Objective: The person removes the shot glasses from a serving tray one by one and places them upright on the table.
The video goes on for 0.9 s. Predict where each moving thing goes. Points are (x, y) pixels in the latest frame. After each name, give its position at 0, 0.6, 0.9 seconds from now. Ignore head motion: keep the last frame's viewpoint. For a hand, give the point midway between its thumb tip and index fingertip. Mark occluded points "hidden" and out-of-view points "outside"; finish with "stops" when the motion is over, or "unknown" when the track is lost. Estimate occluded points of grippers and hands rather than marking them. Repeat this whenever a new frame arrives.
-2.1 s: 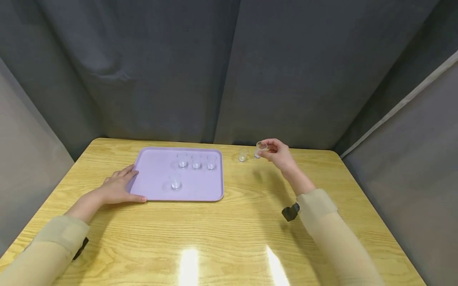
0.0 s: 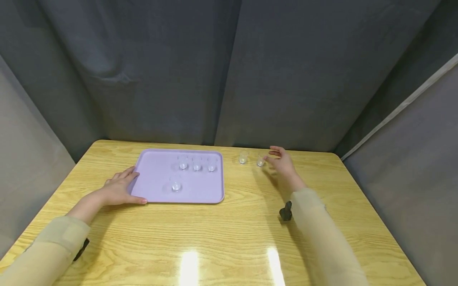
right hand: (273, 152) (271, 145) (264, 144)

